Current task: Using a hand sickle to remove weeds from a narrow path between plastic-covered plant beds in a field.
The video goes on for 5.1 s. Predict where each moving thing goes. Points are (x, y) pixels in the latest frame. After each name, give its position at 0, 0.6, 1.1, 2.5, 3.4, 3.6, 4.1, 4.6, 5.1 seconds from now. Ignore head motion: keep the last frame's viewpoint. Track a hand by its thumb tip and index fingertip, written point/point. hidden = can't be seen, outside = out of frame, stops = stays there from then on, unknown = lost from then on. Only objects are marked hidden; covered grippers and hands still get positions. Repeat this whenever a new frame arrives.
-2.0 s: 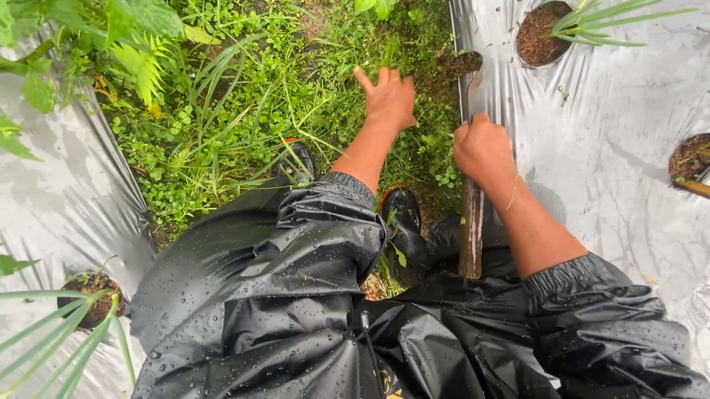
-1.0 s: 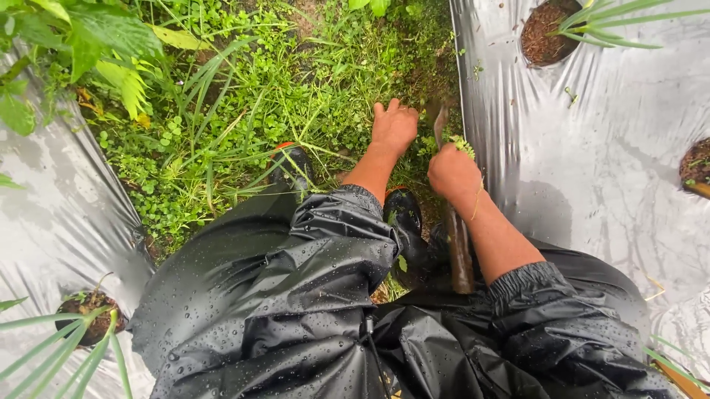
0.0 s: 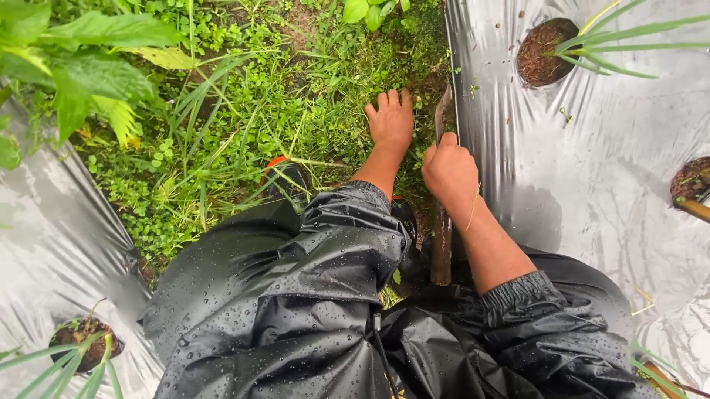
hand sickle with wooden handle: (443, 183) (433, 170) (434, 180) (446, 175) (502, 251) (502, 253) (490, 252) (490, 244) (486, 244)
small handful of green weeds: hidden hidden hidden hidden (460, 169) (461, 168) (447, 155) (452, 160) (448, 156)
left hand: (399, 114)/(405, 94) (396, 109)/(402, 109) (389, 109)/(396, 112) (358, 105)/(364, 106) (451, 142)/(441, 142) (448, 162)/(442, 154) (446, 161)/(440, 160) (464, 172)/(445, 145) (447, 162)/(449, 156)
right hand: (437, 147)/(445, 149) (427, 135)/(439, 136) (421, 148)/(430, 148) (438, 137)/(447, 142) (512, 215)/(504, 224) (502, 218)/(502, 224) (491, 216)/(489, 221) (491, 209)/(492, 216) (487, 209)/(489, 215)

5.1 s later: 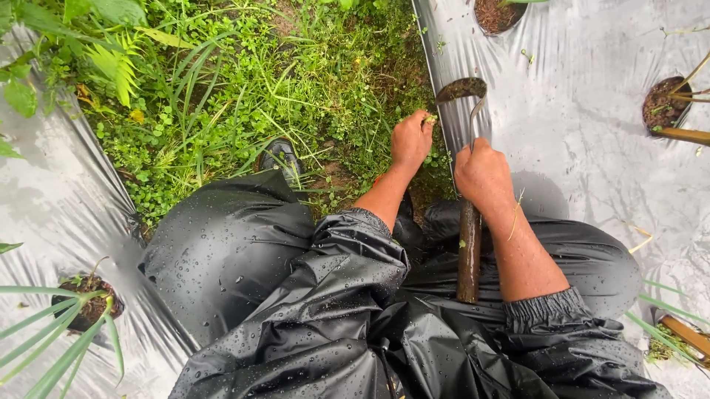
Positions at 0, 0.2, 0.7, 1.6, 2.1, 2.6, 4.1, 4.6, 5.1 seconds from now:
hand sickle with wooden handle: (472, 188) (471, 203) (468, 192) (460, 194) (459, 195) (456, 197) (470, 220) (467, 220) (463, 221)
small handful of green weeds: (429, 119) (429, 117) (401, 121) (415, 130) (420, 139) (414, 132) (416, 157) stops
left hand: (430, 125)/(430, 119) (426, 122)/(429, 118) (399, 128)/(397, 121) (414, 130)/(409, 128) (420, 130)/(417, 136) (419, 134)/(411, 131) (413, 157)/(401, 151) (419, 163)/(416, 161) (417, 158)/(417, 163)
right hand: (466, 151)/(471, 162) (457, 160)/(464, 169) (462, 152)/(466, 163) (448, 154)/(456, 161) (443, 157)/(453, 162) (442, 162)/(450, 165) (456, 177)/(466, 184) (451, 179)/(461, 185) (445, 183)/(451, 187)

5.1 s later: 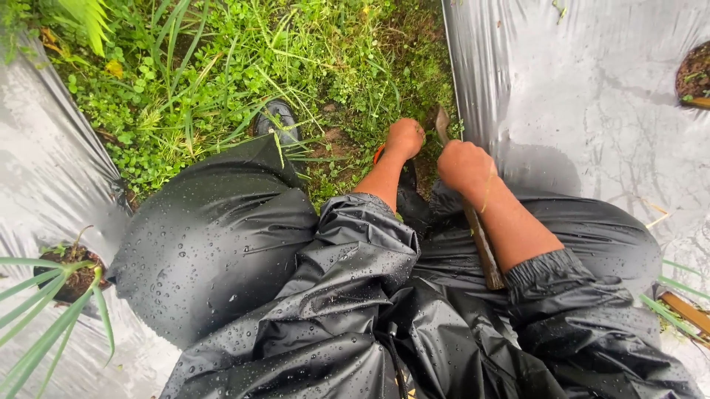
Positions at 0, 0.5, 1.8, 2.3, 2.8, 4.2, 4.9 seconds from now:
hand sickle with wooden handle: (466, 197) (470, 195) (465, 199) (473, 164) (464, 163) (454, 157) (457, 155)
small handful of green weeds: (420, 132) (413, 126) (419, 127) (407, 100) (414, 96) (415, 97) (414, 89)
left hand: (420, 130)/(419, 134) (408, 132)/(408, 121) (419, 129)/(416, 129) (408, 105)/(408, 79) (422, 94)/(425, 90) (416, 98)/(413, 96) (425, 88)/(421, 85)
right hand: (450, 157)/(456, 161) (458, 152)/(465, 157) (452, 160)/(458, 163) (466, 126)/(473, 135) (453, 121)/(464, 130) (443, 115)/(451, 122) (446, 116)/(454, 124)

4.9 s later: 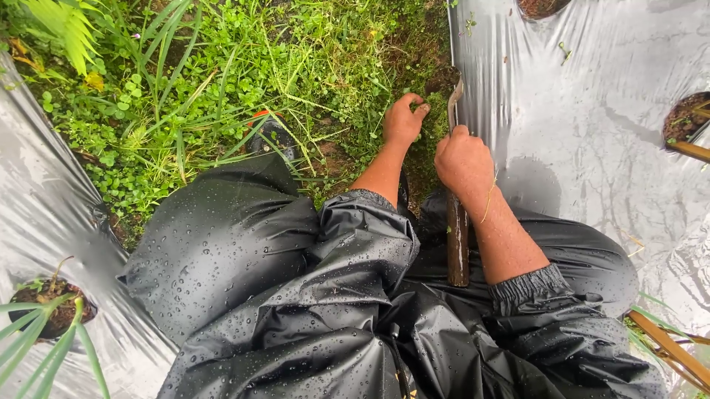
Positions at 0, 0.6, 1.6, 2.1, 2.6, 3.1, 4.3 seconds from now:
hand sickle with wooden handle: (456, 178) (453, 190) (469, 194) (466, 199) (465, 206) (473, 201) (476, 194)
small handful of green weeds: (415, 106) (413, 109) (422, 125) (425, 130) (420, 127) (421, 126) (414, 108)
left hand: (426, 107)/(422, 102) (415, 111)/(417, 114) (435, 125)/(424, 119) (432, 133)/(430, 128) (424, 131)/(425, 127) (430, 134)/(427, 123) (426, 112)/(420, 102)
right hand: (448, 140)/(455, 147) (440, 148)/(447, 153) (459, 154)/(468, 161) (454, 159)/(462, 163) (450, 167)/(459, 170) (464, 160)/(472, 166) (473, 154)/(476, 160)

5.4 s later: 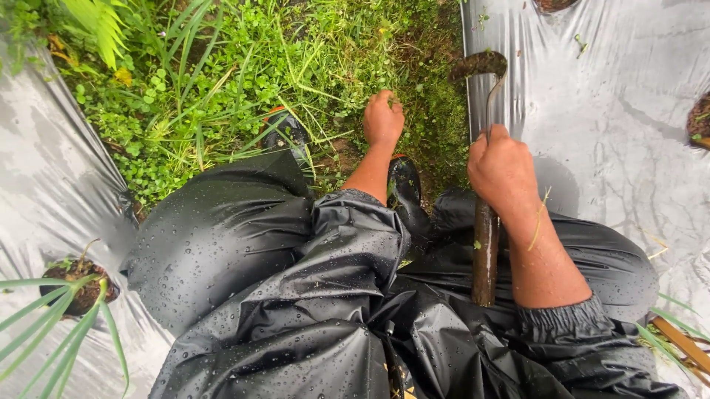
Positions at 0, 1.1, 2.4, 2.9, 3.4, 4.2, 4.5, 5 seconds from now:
hand sickle with wooden handle: (487, 180) (490, 154) (384, 148) (385, 149) (377, 154) stops
left hand: (395, 106)/(394, 101) (343, 62)/(360, 49) (383, 96)/(378, 83) (380, 115)/(385, 91) (376, 102)/(366, 94) (351, 99)/(352, 107) (351, 99)/(352, 106) (348, 90)/(349, 96)
right hand: (483, 139)/(488, 148) (486, 112)/(480, 113) (392, 136)/(381, 137) (389, 143)/(379, 144) (382, 141)/(373, 144) (386, 139)/(374, 144) stops

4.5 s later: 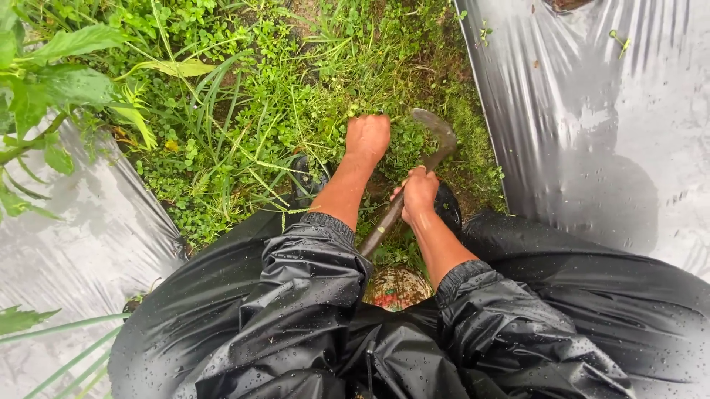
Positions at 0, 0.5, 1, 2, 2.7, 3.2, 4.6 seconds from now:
left hand: (380, 128)/(383, 135) (374, 121)/(378, 125) (374, 130)/(374, 109) (391, 133)/(393, 119) (386, 118)/(387, 117) (377, 123)/(379, 124) (349, 129)/(345, 108)
right hand: (421, 169)/(409, 174) (421, 170)/(409, 175) (419, 170)/(408, 175) (416, 169)/(404, 176) (419, 170)/(407, 176) (411, 164)/(402, 173) (396, 169)/(398, 171)

